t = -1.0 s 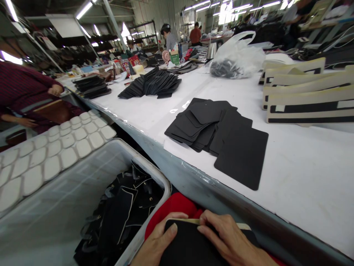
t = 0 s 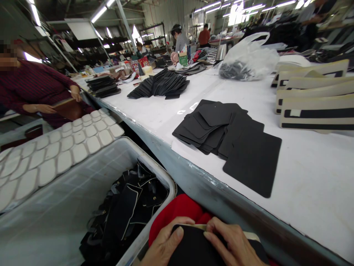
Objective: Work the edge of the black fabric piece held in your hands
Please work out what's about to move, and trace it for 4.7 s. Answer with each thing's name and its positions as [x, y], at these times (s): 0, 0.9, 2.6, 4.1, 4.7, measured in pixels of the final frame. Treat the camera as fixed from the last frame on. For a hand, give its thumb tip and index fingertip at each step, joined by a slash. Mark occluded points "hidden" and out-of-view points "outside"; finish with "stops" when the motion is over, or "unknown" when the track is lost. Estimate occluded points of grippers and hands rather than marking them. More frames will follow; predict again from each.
black fabric piece: [198, 249] [199, 250] [197, 257] [200, 254] [200, 253]
left hand: [184, 225]/[194, 225] [185, 226]/[194, 223] [180, 228]/[186, 230] [179, 227]/[173, 234] [178, 237]/[167, 250]

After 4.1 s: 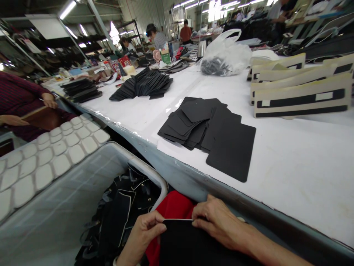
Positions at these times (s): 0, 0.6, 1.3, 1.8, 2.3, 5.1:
black fabric piece: [191, 244] [191, 243] [198, 245] [201, 249] [204, 251] [229, 243]
beige panel with black stripes: [181, 219] [183, 217] [193, 220] [200, 222] [200, 225] [223, 221]
left hand: [168, 223]/[164, 231] [168, 233]/[159, 247] [187, 226]/[194, 225] [185, 231]/[194, 226] [182, 235]/[194, 227] unknown
right hand: [194, 222]/[199, 230] [195, 221]/[199, 229] [205, 227]/[201, 226] [211, 225]/[214, 231] [209, 225]/[212, 233] [239, 227]/[242, 212]

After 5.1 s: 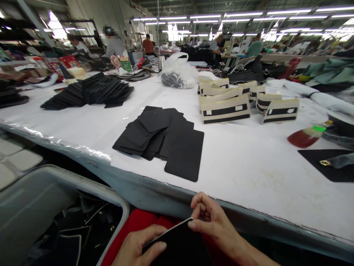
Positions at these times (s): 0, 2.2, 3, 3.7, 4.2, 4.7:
black fabric piece: [181, 246] hidden hidden hidden [155, 226] [159, 232]
beige panel with black stripes: [177, 225] hidden hidden hidden [167, 213] [163, 211]
right hand: [189, 226]/[193, 210] [247, 141]/[233, 140] [200, 159]/[202, 155] [219, 164]/[211, 155] [237, 140]/[222, 144] [166, 214]/[169, 219]

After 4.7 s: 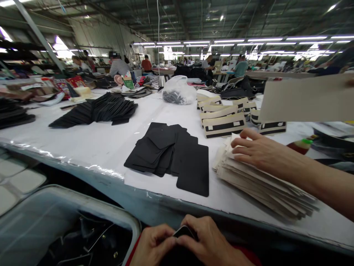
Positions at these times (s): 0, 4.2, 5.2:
black fabric piece: [194, 168] [179, 239] outside
beige panel with black stripes: hidden outside [170, 250]
left hand: [179, 238]/[180, 245] outside/[146, 258] unknown
right hand: [186, 230]/[190, 236] [189, 207]/[183, 201] [154, 260]/outside

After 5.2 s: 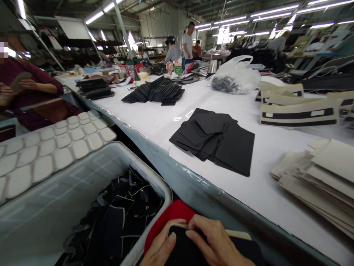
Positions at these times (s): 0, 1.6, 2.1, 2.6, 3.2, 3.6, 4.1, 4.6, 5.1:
black fabric piece: [199, 250] [197, 258] [197, 260] [193, 263] outside [197, 265] outside [222, 264] outside
beige panel with black stripes: [205, 230] [236, 236] [240, 240] [244, 243] [193, 242] [194, 243] [201, 242] [220, 233] [220, 235]
right hand: [189, 229]/[192, 239] [195, 243]/[196, 250] [195, 245]/[191, 239] [191, 247]/[196, 254] [209, 246]/[212, 255] [206, 245]/[211, 253] [206, 244]/[209, 253] [246, 246]/[247, 247] [240, 240]/[245, 245]

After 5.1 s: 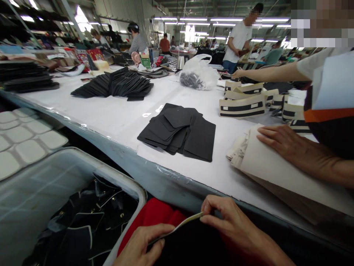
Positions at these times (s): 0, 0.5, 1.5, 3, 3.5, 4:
black fabric piece: [194, 245] [200, 245] [200, 245] [209, 239] [206, 237] [206, 238]
beige panel with black stripes: [189, 219] [194, 221] [193, 221] [201, 218] [199, 219] [198, 221]
left hand: [166, 242]/[177, 238] [183, 237]/[189, 232] [188, 240]/[192, 239] unknown
right hand: [205, 218]/[208, 221] [206, 220]/[209, 223] [206, 221]/[211, 223] [210, 220]/[216, 223] [207, 220]/[214, 220] [209, 223]/[202, 207]

